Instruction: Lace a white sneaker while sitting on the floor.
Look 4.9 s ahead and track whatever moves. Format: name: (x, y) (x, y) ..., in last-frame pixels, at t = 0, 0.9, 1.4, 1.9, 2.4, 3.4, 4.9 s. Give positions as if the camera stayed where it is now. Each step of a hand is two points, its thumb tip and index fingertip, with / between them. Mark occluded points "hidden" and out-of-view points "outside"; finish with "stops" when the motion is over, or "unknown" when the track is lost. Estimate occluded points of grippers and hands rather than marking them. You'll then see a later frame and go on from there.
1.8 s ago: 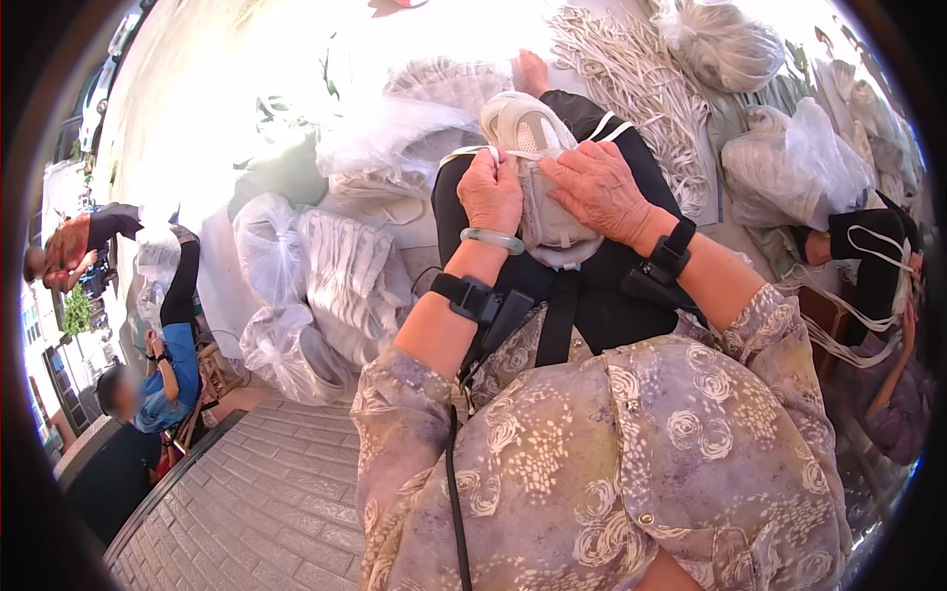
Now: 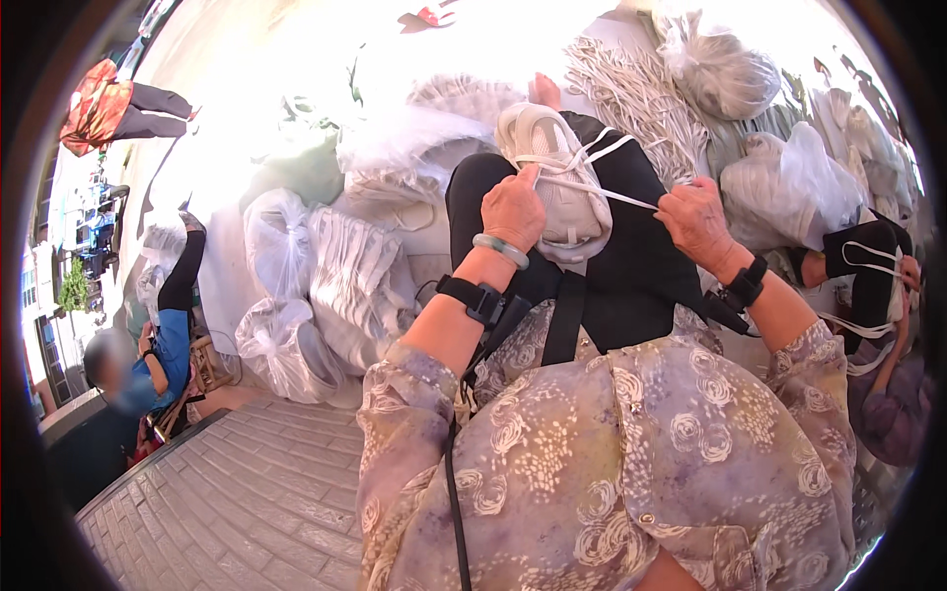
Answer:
left hand: (527, 193)/(531, 170) (523, 177)/(511, 168) (515, 154)/(506, 145) (528, 181)/(524, 189) (541, 197)/(536, 172) (566, 176)/(559, 169) (531, 194)/(518, 191)
right hand: (666, 215)/(672, 217) (628, 203)/(627, 184) (600, 207)/(602, 189) (595, 199)/(600, 194) (723, 240)/(725, 240) (584, 184)/(577, 173) (594, 152)/(605, 145)

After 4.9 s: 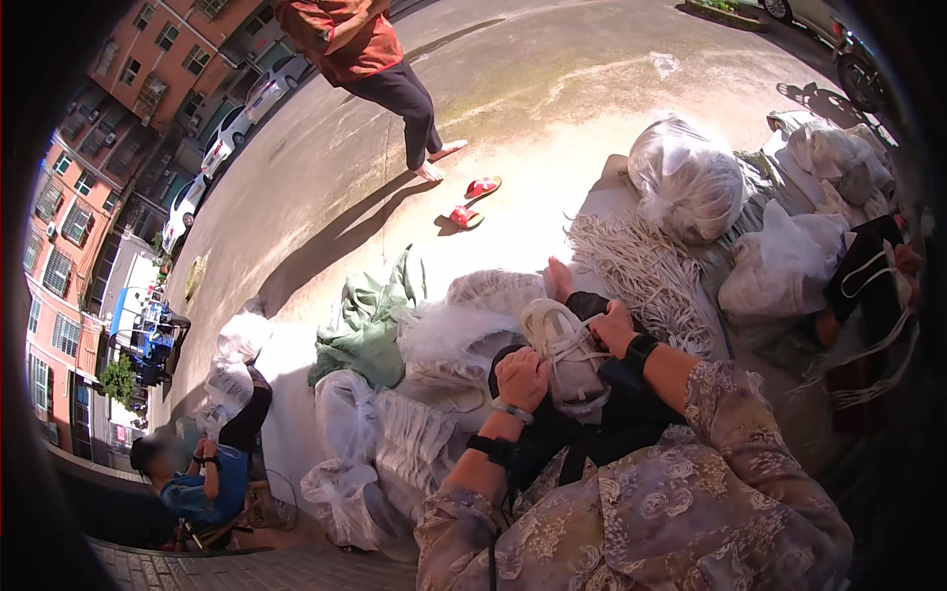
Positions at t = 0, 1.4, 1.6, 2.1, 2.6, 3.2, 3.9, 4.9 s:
left hand: (547, 366)/(538, 365) (527, 377)/(526, 379) (512, 389)/(512, 390) (491, 410)/(492, 413) (464, 422)/(464, 425) (439, 455)/(438, 459) (525, 408)/(513, 391) (558, 364)/(547, 344)
right hand: (594, 321)/(603, 311) (586, 345)/(592, 346) (580, 347)/(586, 348) (568, 342)/(577, 340) (571, 346)/(580, 337) (574, 335)/(579, 335) (591, 367)/(584, 347) (590, 331)/(591, 333)

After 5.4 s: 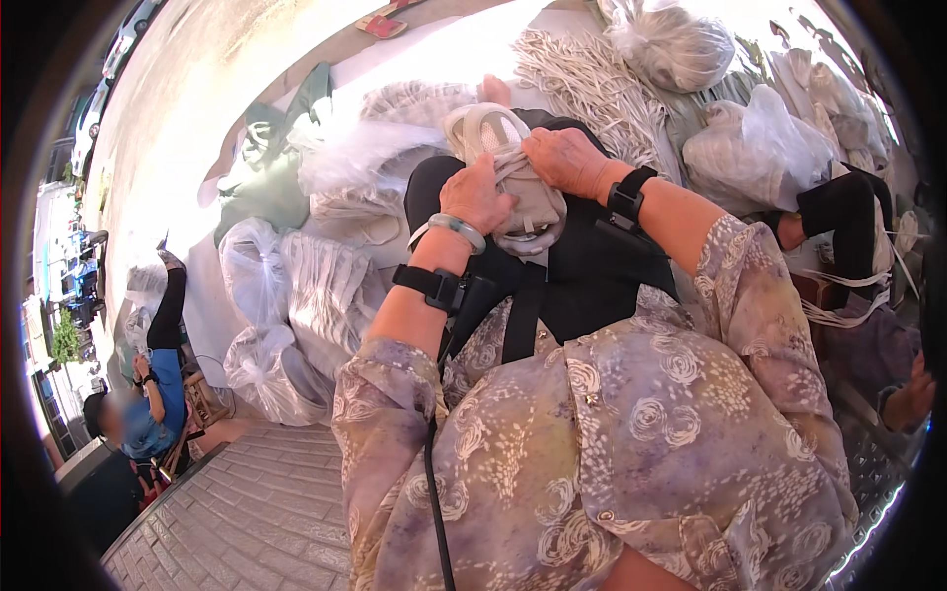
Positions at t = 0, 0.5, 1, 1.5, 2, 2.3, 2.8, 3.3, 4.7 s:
left hand: (511, 199)/(489, 171) (510, 202)/(487, 174) (493, 173)/(482, 175) (507, 173)/(491, 179) (513, 182)/(495, 186) (514, 179)/(496, 184) (523, 173)/(509, 177) (514, 209)/(516, 206) (375, 223)/(379, 215)
right hand: (533, 160)/(535, 156) (536, 163)/(538, 155) (527, 152)/(538, 154) (535, 145)/(544, 150) (527, 154)/(542, 162) (524, 146)/(537, 157) (549, 144)/(560, 154) (540, 147)/(545, 150) (546, 157)/(552, 160)

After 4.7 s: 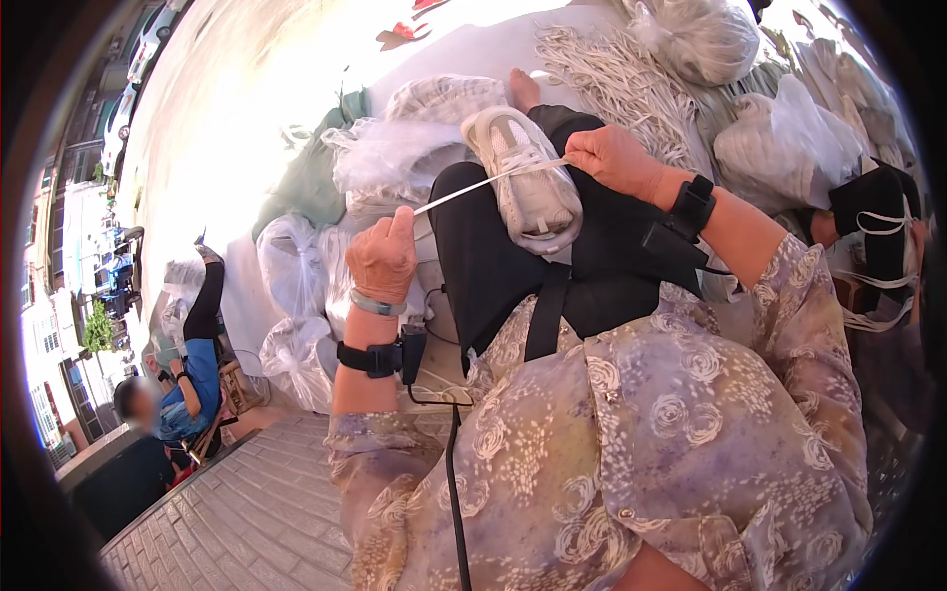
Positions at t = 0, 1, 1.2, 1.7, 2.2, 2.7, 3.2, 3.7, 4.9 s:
white shoelace: (521, 168) (526, 173) (523, 179) (533, 166) (515, 189) (526, 172) (533, 168) (537, 160) (528, 165)
left hand: (404, 221)/(408, 214) (390, 307)/(390, 308) (390, 261)/(385, 263) (405, 222)/(406, 225) (428, 229)/(430, 235) (512, 219)/(520, 217) (553, 193)/(554, 179) (550, 195)/(547, 169) (464, 177)/(476, 184)
right hand: (569, 156)/(575, 159) (670, 167)/(674, 164) (744, 164)/(744, 160) (879, 174)/(880, 171) (740, 186)/(740, 194) (567, 177)/(569, 185) (553, 138)/(551, 144) (566, 149)/(566, 152) (555, 163)/(562, 162)

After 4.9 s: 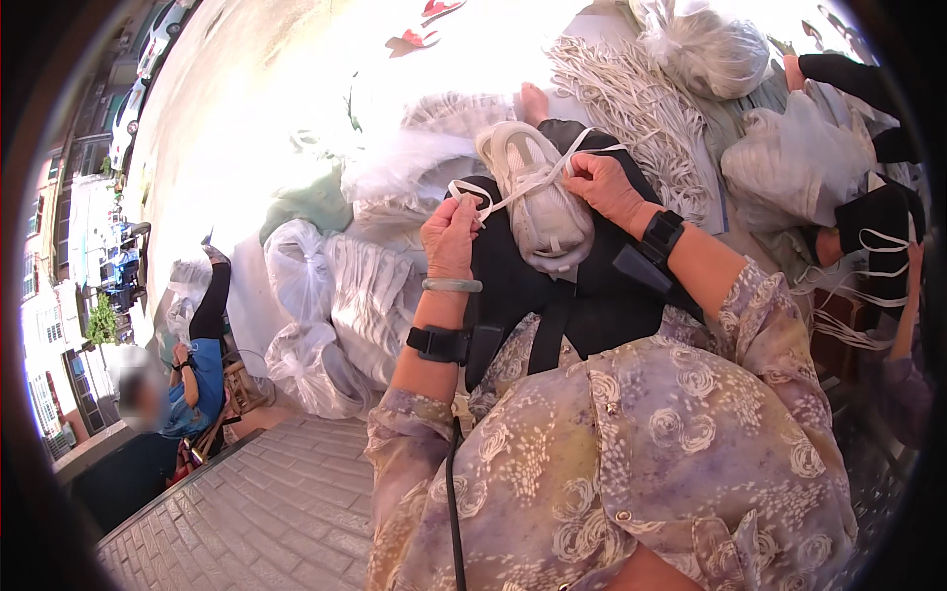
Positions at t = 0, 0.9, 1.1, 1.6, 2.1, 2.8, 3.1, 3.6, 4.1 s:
white shoelace: (533, 183) (514, 181) (516, 177) (514, 180) (515, 184) (525, 184) (548, 186) stops
left hand: (469, 195)/(480, 201) (500, 189)/(496, 192) (502, 188)/(497, 191) (511, 186)/(495, 182) (532, 222)/(516, 196) (516, 218)/(516, 195) (533, 221)/(523, 200) (520, 191)/(524, 176) (504, 190)/(504, 184)
right hand: (560, 180)/(567, 180) (553, 194)/(535, 184) (554, 195)/(535, 184) (552, 197)/(533, 184) (534, 200)/(530, 198) (566, 206)/(569, 206) (770, 222)/(776, 224) (627, 205)/(619, 183) (589, 218)/(591, 213)

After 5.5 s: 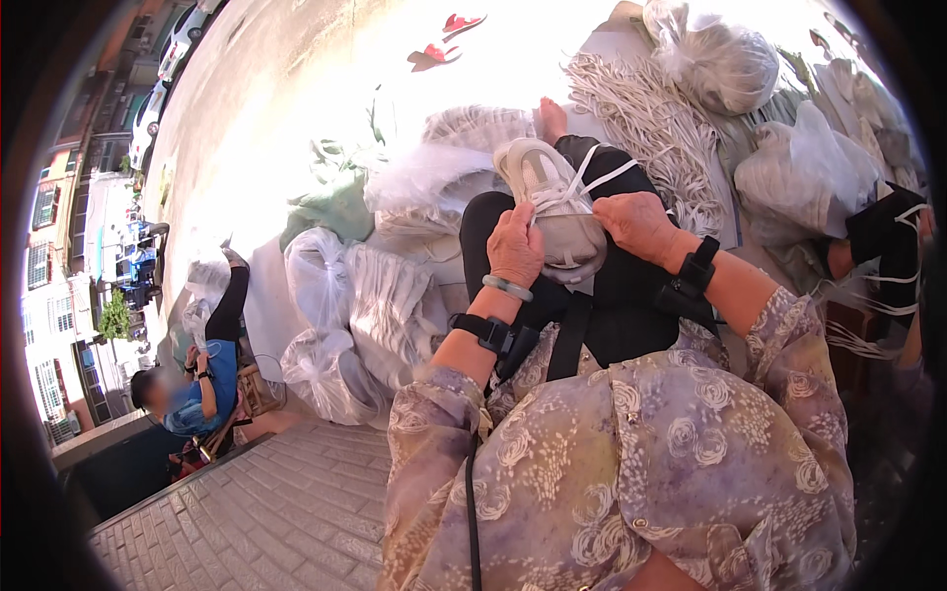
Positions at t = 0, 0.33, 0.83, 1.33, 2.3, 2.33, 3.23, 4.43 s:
left hand: (529, 226)/(529, 206) (537, 232)/(547, 205) (560, 211)/(557, 201) (563, 213)/(558, 204) (363, 380)/(357, 378) (364, 383)/(358, 381) (550, 232)/(549, 207) (482, 249)/(477, 254)
right hand: (598, 221)/(605, 218) (573, 232)/(574, 191) (571, 226)/(574, 195) (579, 218)/(576, 211) (588, 222)/(581, 194) (588, 220)/(581, 194) (579, 193)/(585, 193) (598, 207)/(604, 201)

